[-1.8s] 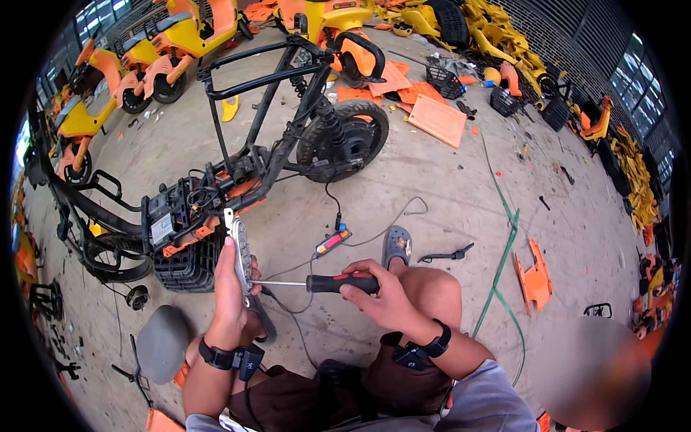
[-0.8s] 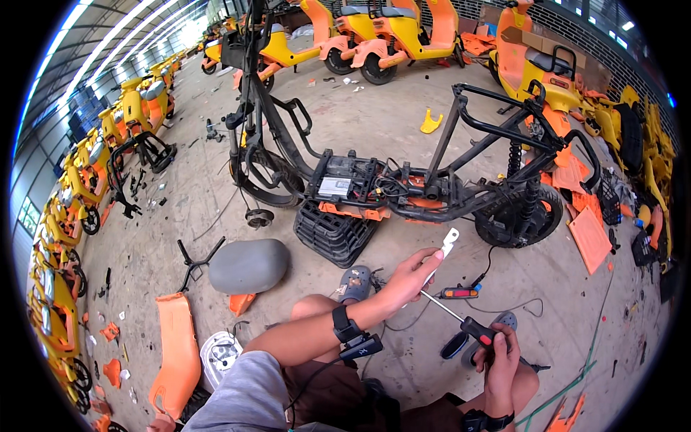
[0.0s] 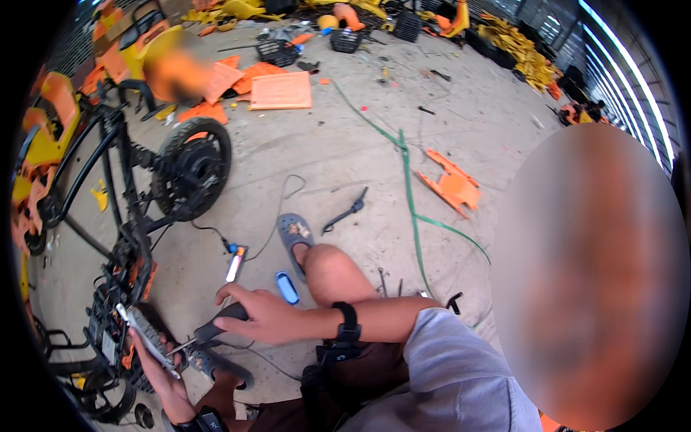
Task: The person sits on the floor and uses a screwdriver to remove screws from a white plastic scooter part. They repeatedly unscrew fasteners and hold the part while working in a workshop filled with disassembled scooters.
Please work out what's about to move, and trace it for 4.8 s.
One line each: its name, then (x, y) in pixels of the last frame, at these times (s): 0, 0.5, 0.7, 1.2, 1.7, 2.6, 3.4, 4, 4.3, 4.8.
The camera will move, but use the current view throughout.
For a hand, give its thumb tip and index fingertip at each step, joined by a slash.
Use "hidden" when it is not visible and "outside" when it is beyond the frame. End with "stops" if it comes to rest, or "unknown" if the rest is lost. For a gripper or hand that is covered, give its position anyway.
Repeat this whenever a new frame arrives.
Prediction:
black and red screwdriver: (206, 332) (208, 323) (206, 322) (206, 319) (207, 325) (216, 326) (212, 327) (212, 328) (213, 326) (223, 321)
left hand: (129, 329)/(144, 322) (127, 327)/(138, 318) (126, 328)/(136, 319) (126, 328)/(136, 320) (129, 330)/(144, 324) (135, 333)/(152, 330) (135, 335)/(152, 333) (134, 335)/(152, 333) (136, 332)/(153, 331) (138, 328)/(157, 326)
right hand: (223, 328)/(221, 300) (220, 314)/(217, 292) (220, 312)/(217, 292) (220, 309)/(219, 287) (221, 312)/(221, 290) (236, 314)/(227, 289) (231, 316)/(226, 292) (232, 315)/(226, 293) (233, 312)/(226, 288) (239, 305)/(235, 284)

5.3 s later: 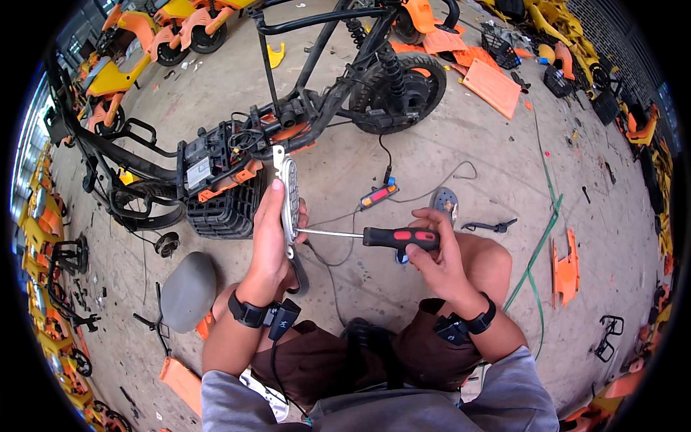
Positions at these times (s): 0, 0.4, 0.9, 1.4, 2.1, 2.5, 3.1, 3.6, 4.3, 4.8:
black and red screwdriver: (374, 237) (374, 238) (375, 237) (374, 237) (373, 236) (374, 237) (370, 238) (374, 242) (383, 247) (388, 246)
left hand: (273, 182)/(297, 195) (274, 183)/(298, 195) (276, 182)/(298, 196) (274, 184)/(297, 195) (274, 183)/(297, 195) (277, 184)/(296, 194) (272, 182)/(293, 193) (262, 180)/(306, 175) (265, 175)/(313, 169) (272, 176)/(314, 175)
right hand: (410, 238)/(415, 215) (409, 244)/(413, 217) (411, 239)/(417, 216) (410, 236)/(414, 218) (406, 245)/(411, 220) (409, 243)/(416, 215) (407, 241)/(411, 215) (419, 235)/(414, 222) (441, 255)/(434, 237) (432, 256)/(433, 237)

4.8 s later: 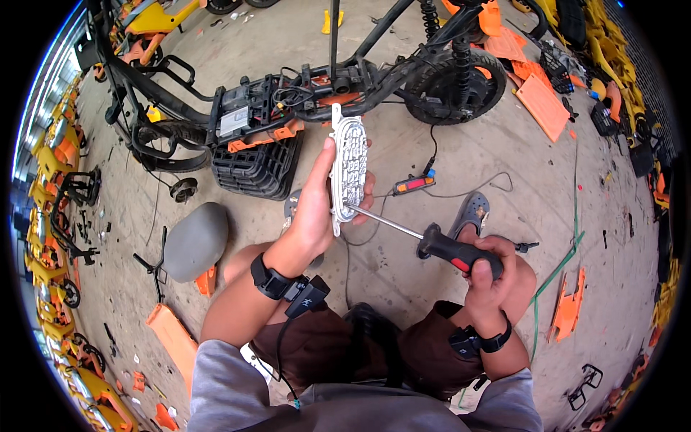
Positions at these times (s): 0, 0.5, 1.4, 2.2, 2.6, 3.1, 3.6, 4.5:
black and red screwdriver: (432, 242) (423, 232) (424, 226) (429, 222) (433, 232) (433, 228) (438, 226) (453, 228)
left hand: (328, 138)/(373, 148) (335, 142)/(356, 165) (330, 142)/(356, 170) (337, 143)/(356, 166) (341, 142)/(362, 164) (338, 141)/(360, 162) (343, 142)/(366, 164) (353, 148)/(358, 156)
right hand: (476, 263)/(478, 244) (463, 248)/(472, 224) (471, 245)/(487, 206) (477, 241)/(511, 199) (481, 248)/(512, 207) (490, 251)/(513, 205) (484, 249)/(517, 206) (506, 238)/(512, 222)

